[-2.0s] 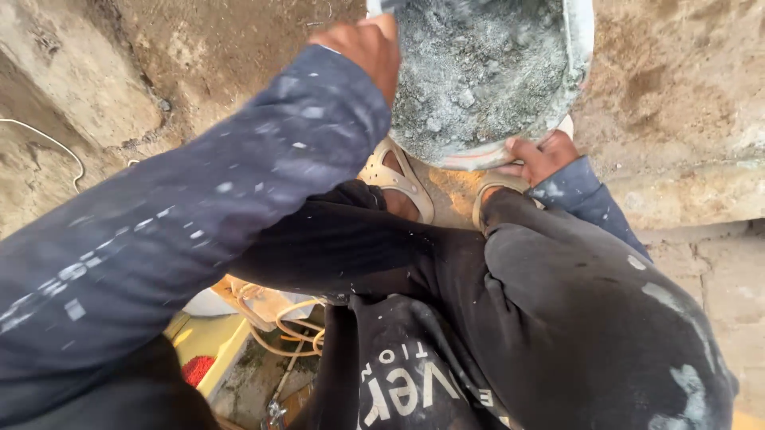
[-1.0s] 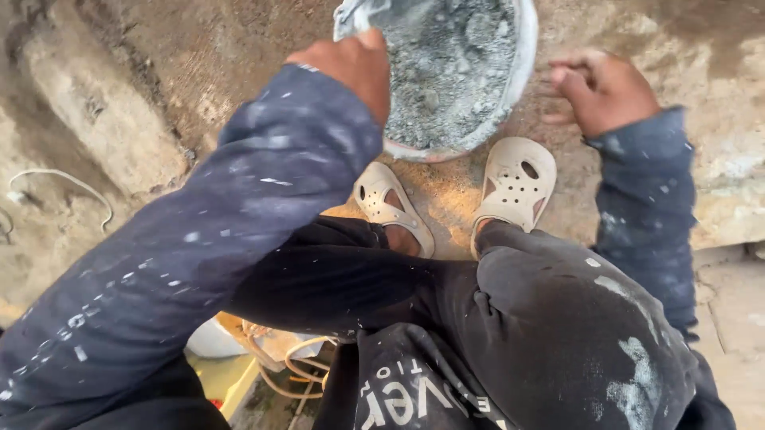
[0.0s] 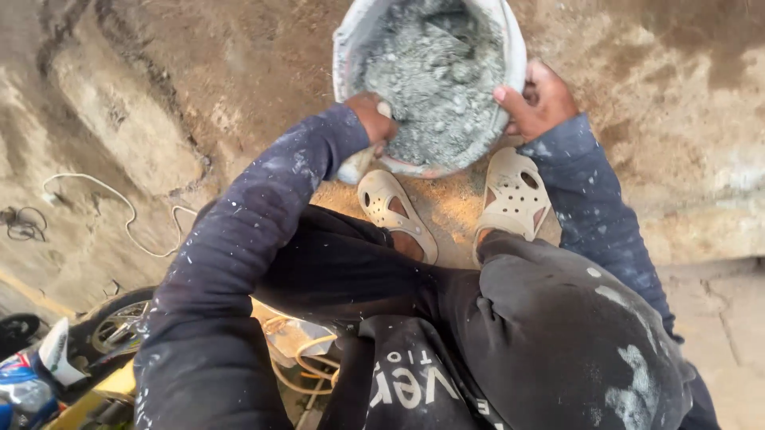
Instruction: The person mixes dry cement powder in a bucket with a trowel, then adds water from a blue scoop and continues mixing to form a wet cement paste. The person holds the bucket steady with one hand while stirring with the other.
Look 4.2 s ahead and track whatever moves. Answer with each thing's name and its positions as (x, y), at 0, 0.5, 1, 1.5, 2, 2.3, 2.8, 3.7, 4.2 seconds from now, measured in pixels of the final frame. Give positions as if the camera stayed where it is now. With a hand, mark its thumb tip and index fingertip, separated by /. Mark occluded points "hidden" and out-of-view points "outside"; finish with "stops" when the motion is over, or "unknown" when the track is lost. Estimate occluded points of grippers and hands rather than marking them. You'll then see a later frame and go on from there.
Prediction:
white cement-coated bucket: (430, 79) (424, 79) (429, 72) (424, 81) (429, 92) (442, 95) (439, 91) (425, 81) (430, 93)
metal trowel with wooden handle: (382, 117) (332, 62) (386, 156) (365, 145) (376, 78) (347, 58) (339, 65) (374, 144) (380, 166)
left hand: (388, 131)/(377, 133) (331, 113)/(324, 106) (408, 137)/(403, 142) (375, 164)/(373, 165) (371, 130)/(354, 95) (354, 119)/(341, 93) (337, 117)/(321, 98) (372, 144)/(379, 161) (371, 148)/(386, 170)
right hand: (499, 91)/(505, 82) (496, 90)/(503, 85) (494, 92)/(502, 85) (488, 100)/(493, 88) (514, 103)/(519, 106) (519, 72)/(526, 79) (516, 75)/(523, 82) (515, 62)/(525, 46) (444, 122)/(461, 149)

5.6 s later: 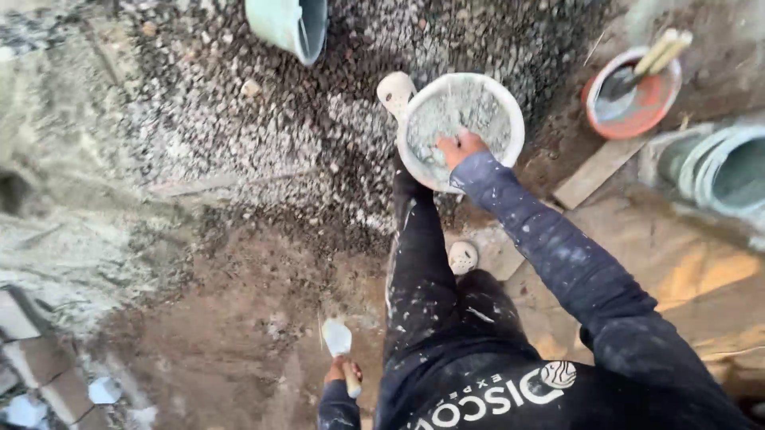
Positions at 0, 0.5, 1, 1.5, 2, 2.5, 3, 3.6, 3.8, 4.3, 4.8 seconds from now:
white cement-coated bucket: (460, 125) outside outside outside stops
metal trowel with wooden handle: (341, 354) (315, 151) outside (430, 17) (480, 58) (460, 59) (464, 34) outside outside outside outside
left hand: (338, 341)/(348, 346) (321, 151)/(328, 158) outside (465, 3)/(460, 20) (528, 37)/(524, 48) (517, 38)/(511, 53) (520, 9)/(516, 26) outside outside outside outside
right hand: (443, 150)/(448, 153) outside outside outside outside outside outside outside outside outside outside

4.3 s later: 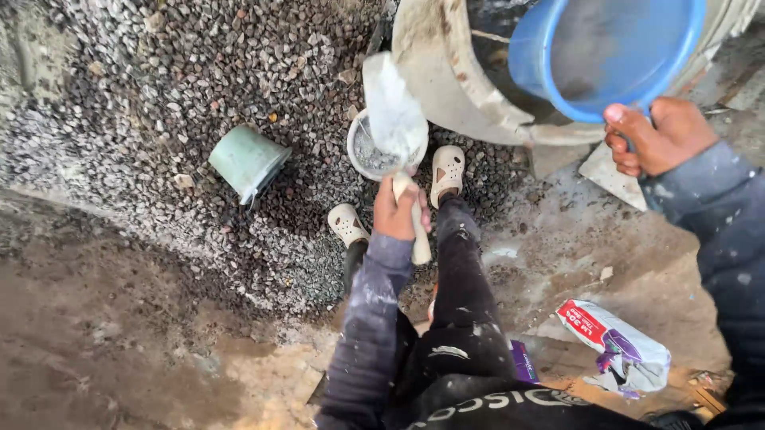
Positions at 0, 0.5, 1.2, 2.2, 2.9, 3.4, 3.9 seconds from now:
metal trowel with wooden handle: (399, 155) (367, 175) (271, 321) (320, 318) (304, 365) (334, 324) (325, 319)
blue plastic water scoop: (612, 50) (470, 200) (456, 172) (433, 165) (425, 169) (427, 167) (439, 167)
left hand: (411, 191)/(409, 180) (388, 194)/(383, 188) (292, 333)/(274, 328) (333, 337)/(320, 335) (313, 380)/(304, 376) (341, 357)/(326, 348) (337, 341)/(324, 344)
right hand: (611, 109)/(615, 134) (472, 253)/(472, 264) (454, 199)/(461, 197) (431, 182)/(446, 182) (425, 183)/(439, 178) (425, 177)/(438, 176) (432, 178)/(434, 190)

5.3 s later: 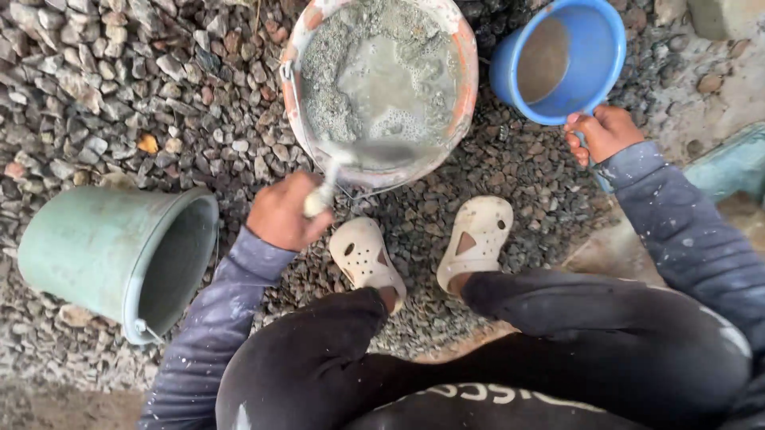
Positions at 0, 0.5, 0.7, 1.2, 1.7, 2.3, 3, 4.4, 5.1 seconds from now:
metal trowel with wooden handle: (341, 161) (292, 47) (379, 70) (346, 122) (312, 62) (175, 122) (339, 49) hidden (337, 147)
blue plastic water scoop: (564, 64) (546, 69) (537, 74) (537, 79) (558, 95) (567, 118) (573, 120) (560, 123) (532, 105)
left hand: (329, 206)/(316, 180) (313, 117)/(301, 103) (354, 114)/(353, 94) (343, 141)/(316, 137) (307, 127)/(283, 121) (328, 95)/(312, 83) (332, 110)/(320, 87) (320, 141)/(305, 132) (329, 138)/(337, 150)
right hand: (572, 119)/(570, 131) (552, 110)/(558, 112) (546, 111)/(572, 125) (539, 123)/(539, 128) (548, 151)/(547, 155) (551, 177)/(551, 182) (557, 178)/(556, 184) (548, 165)/(545, 167) (524, 155)/(520, 166)

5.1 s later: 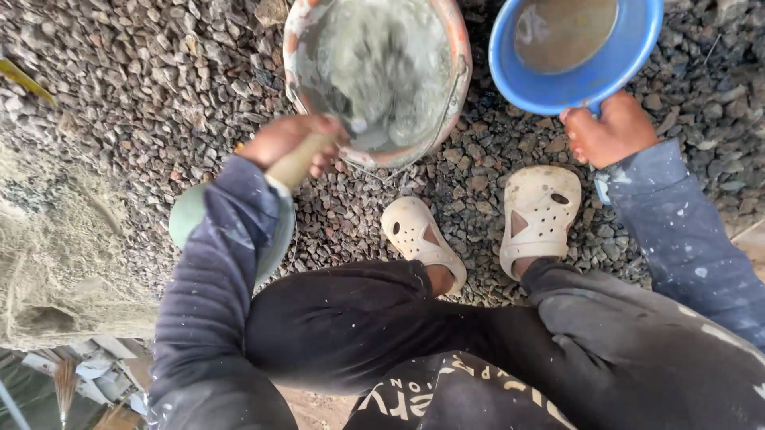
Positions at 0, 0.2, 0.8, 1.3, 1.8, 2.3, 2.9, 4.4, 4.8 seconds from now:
metal trowel with wooden handle: (341, 131) (316, 113) (335, 75) (358, 57) (383, 94) (398, 107) (379, 82) (368, 120) (358, 116)
blue plastic water scoop: (575, 45) (576, 51) (595, 61) (601, 44) (609, 44) (604, 37) (583, 45) outside outside
left hand: (329, 124)/(343, 134) (319, 106)/(327, 129) (317, 128)/(310, 121) (354, 115)/(334, 102) (347, 132)/(343, 109) (359, 157)/(348, 131) (372, 110)/(359, 111) (378, 163)/(354, 152) (364, 164)/(345, 144)
right hand: (569, 112)/(567, 126) (570, 117)/(570, 131) (586, 119)/(581, 130) (586, 121)/(580, 134) (592, 122)/(589, 131) (588, 116)/(589, 131) (581, 116)/(576, 122) (649, 57)/(662, 44) (642, 55)/(668, 30)

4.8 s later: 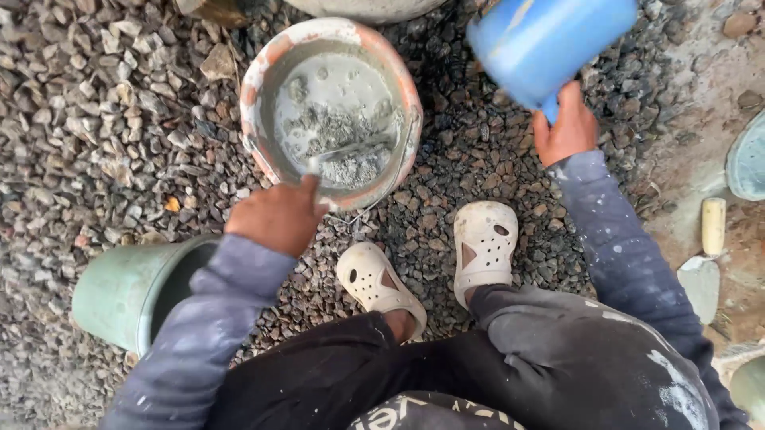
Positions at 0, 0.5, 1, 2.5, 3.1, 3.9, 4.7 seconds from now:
metal trowel with wooden handle: (318, 162) (313, 125) (335, 123) (334, 141) (255, 136) (314, 127) (282, 89)
blue plastic water scoop: (547, 45) (536, 37) (646, 40) (523, 92) stops
left hand: (327, 208)/(305, 190) (321, 143)/(303, 122) (324, 158)/(311, 142) (335, 174)/(321, 176) (303, 127)/(288, 118) (310, 158)/(296, 143) (298, 146)/(276, 143)
right hand: (541, 110)/(556, 91) (517, 129)/(521, 119) (603, 106)/(612, 92) (534, 150)/(578, 101) (434, 169)/(426, 148) (419, 152)/(410, 153) (415, 152)/(407, 154)

